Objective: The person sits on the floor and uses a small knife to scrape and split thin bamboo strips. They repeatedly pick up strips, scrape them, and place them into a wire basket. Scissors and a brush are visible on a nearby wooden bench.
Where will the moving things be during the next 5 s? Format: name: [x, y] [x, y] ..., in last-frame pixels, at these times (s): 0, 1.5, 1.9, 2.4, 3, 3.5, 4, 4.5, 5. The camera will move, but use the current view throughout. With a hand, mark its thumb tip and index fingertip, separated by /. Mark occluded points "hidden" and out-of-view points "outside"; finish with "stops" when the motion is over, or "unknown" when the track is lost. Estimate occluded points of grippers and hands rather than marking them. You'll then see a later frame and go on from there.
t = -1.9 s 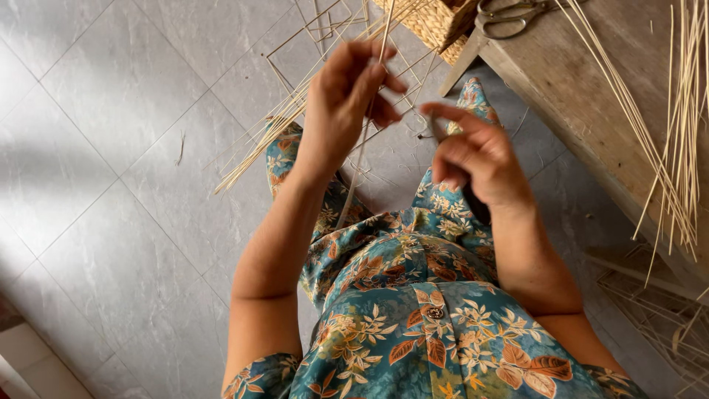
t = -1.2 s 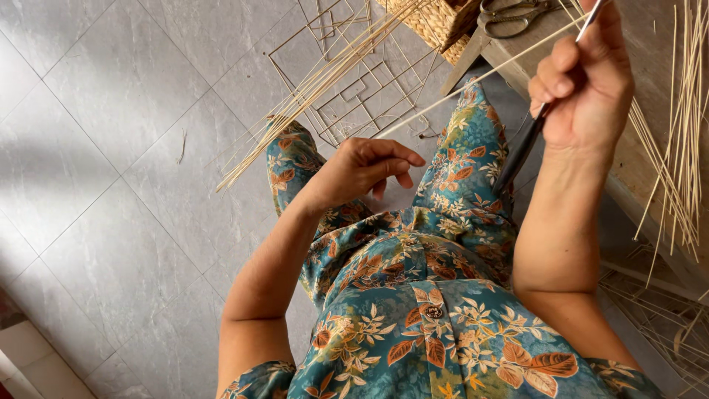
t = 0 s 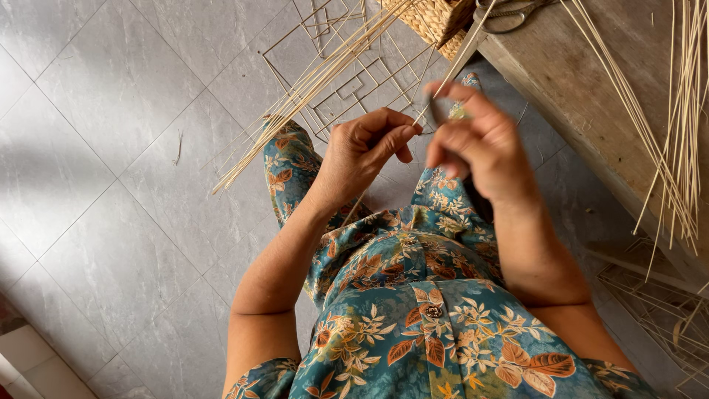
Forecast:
small black-handled knife: [456, 157] [453, 158] [480, 140] [453, 159] [478, 143] [472, 149] [475, 146] [489, 138] [473, 143]
thin bamboo strip: [427, 109] [439, 124] [454, 115] [435, 125] [453, 118] [448, 123] [443, 126] [437, 131] [424, 141]
left hand: [410, 130]/[416, 129] [403, 162]/[408, 156] [392, 168]/[398, 163] [403, 155]/[408, 149] [382, 169]/[384, 165] [391, 172]/[391, 156] [400, 161]/[404, 157] [375, 175]/[380, 170] [408, 159]/[411, 147]
right hand: [448, 126]/[435, 98] [437, 132]/[433, 130] [466, 110]/[458, 110] [434, 135]/[431, 127] [466, 116]/[460, 108] [456, 123]/[452, 120] [464, 117]/[458, 113] [480, 102]/[474, 103] [460, 116]/[456, 117]

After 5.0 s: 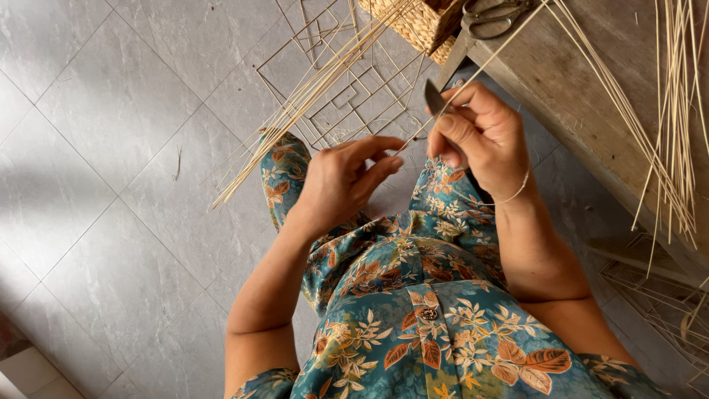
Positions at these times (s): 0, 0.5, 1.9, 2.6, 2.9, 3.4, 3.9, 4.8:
small black-handled knife: [458, 140] [493, 126] [546, 131] [565, 207] [540, 252] [544, 287] [536, 267] [457, 155]
thin bamboo strip: [410, 141] [407, 145] [396, 162] [360, 120] [336, 88] [333, 114] [331, 114] [374, 172]
left hand: [396, 160]/[399, 147] [390, 159]/[394, 154] [390, 167]/[396, 167] [341, 140]/[349, 137] [311, 142]/[320, 140] [316, 166]/[324, 164] [322, 163]/[328, 152] [362, 186]/[370, 184]
right hand: [443, 115]/[440, 115] [485, 91]/[478, 94] [556, 84]/[548, 85] [567, 168]/[561, 168] [544, 216]/[548, 212] [540, 222]/[540, 221] [538, 207]/[542, 200] [438, 130]/[428, 119]

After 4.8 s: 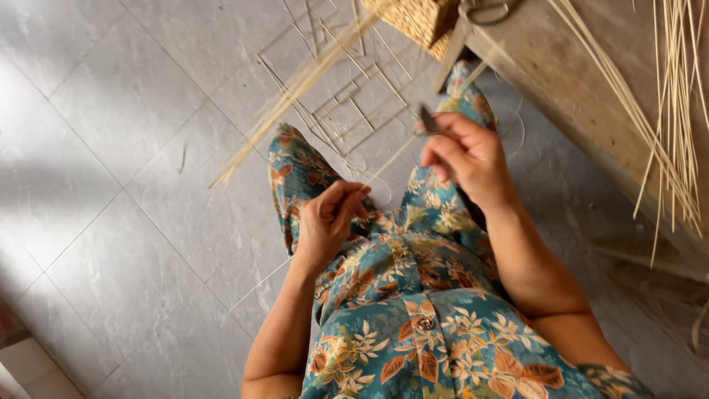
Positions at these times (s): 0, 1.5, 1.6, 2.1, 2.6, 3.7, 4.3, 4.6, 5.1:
small black-handled knife: [452, 164] [485, 180] [448, 212] [439, 201] [437, 213] [420, 212] [481, 175] [429, 211] [423, 208]
thin bamboo strip: [370, 182] [374, 186] [397, 172] [415, 160] [419, 165] [428, 140] [431, 156] [444, 140] [452, 127]
left hand: [359, 196]/[366, 193] [347, 212]/[353, 207] [363, 203]/[366, 198] [371, 199]/[373, 194] [373, 200]/[377, 195] [373, 194]/[374, 187] [355, 210]/[359, 207] [374, 197]/[377, 190] [374, 195]/[376, 188]
right hand: [433, 139]/[424, 129] [485, 135]/[482, 108] [425, 179]/[415, 152] [423, 169]/[417, 162] [414, 182]/[402, 165] [400, 187]/[390, 172] [476, 134]/[470, 124] [406, 187]/[396, 166] [404, 185]/[394, 174]

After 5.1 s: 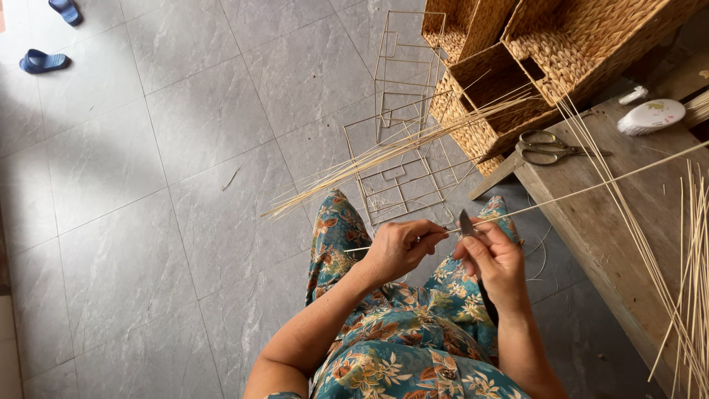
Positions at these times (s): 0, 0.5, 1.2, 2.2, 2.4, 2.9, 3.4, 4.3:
small black-handled knife: [477, 266] [507, 265] [491, 261] [554, 250] [506, 251] [594, 275] [525, 276] [676, 297]
thin bamboo strip: [530, 207] [529, 210] [533, 206] [516, 216] [467, 219] [421, 222] [460, 235] [688, 279]
left hand: [441, 238]/[442, 233] [431, 240]/[434, 237] [424, 236]/[427, 232] [386, 231]/[389, 228] [407, 239]/[412, 229] [375, 227]/[379, 223] [453, 231]/[456, 229] [389, 180]/[393, 177]
right hand: [467, 240]/[461, 228] [501, 234]/[499, 212] [481, 231]/[475, 223] [562, 217]/[558, 208] [501, 218]/[495, 211] [620, 240]/[622, 230] [491, 254]/[499, 243] [655, 287]/[659, 282]

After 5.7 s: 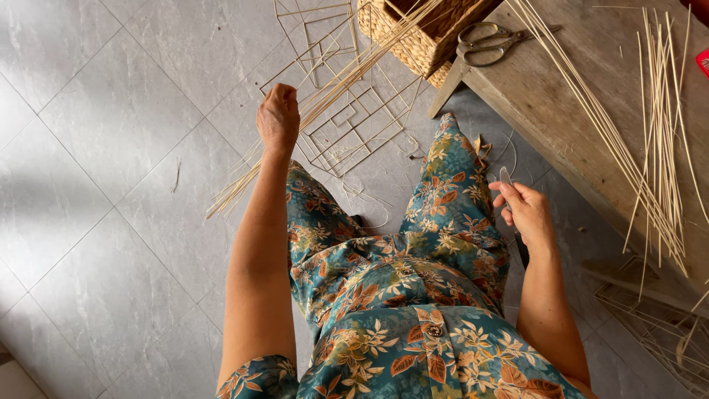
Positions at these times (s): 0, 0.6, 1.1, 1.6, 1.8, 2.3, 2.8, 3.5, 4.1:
small black-handled knife: [515, 216] [506, 214] [498, 210] [466, 172] [462, 172] [495, 155] [538, 150] [583, 171] [527, 195]
thin bamboo strip: hidden hidden [313, 88] [431, 137] [424, 143] [430, 139] [404, 159] [473, 157] [365, 166]
left hand: [291, 91]/[291, 93] [279, 83]/[280, 84] [307, 86]/[307, 84] [367, 178]/[372, 171] [364, 182]/[369, 173] [371, 175]/[377, 165] [356, 183]/[360, 173] [375, 189]/[379, 182] [348, 178]/[353, 172]
right hand: [503, 185]/[493, 186] [497, 181]/[482, 183] [485, 177]/[473, 180] [453, 143]/[446, 112] [446, 143]/[436, 128] [485, 124]/[477, 113] [537, 107]/[531, 96] [611, 122]/[618, 103] [523, 168]/[532, 149]

